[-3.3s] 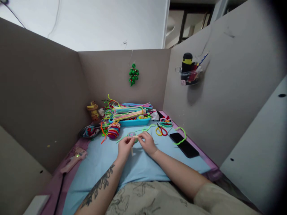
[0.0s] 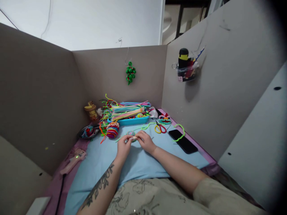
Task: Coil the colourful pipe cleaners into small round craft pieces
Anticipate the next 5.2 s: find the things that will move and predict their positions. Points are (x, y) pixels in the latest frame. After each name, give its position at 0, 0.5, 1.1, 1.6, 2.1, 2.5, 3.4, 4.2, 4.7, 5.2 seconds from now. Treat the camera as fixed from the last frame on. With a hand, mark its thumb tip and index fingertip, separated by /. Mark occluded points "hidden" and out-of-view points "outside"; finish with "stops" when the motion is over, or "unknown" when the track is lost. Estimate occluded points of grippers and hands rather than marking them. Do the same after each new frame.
thin metal rod: (143, 138) (143, 139) (145, 139) (145, 139) (146, 140) (149, 141) (146, 139) (146, 141) (144, 138) (144, 138)

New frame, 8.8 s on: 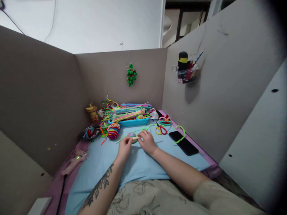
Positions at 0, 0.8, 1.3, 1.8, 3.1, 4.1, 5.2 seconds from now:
left hand: (134, 139)/(134, 139) (134, 139)/(134, 138) (134, 138)/(134, 138) (131, 137)/(131, 136) (129, 136)/(128, 135) (128, 135)/(129, 133) (135, 139)/(134, 137)

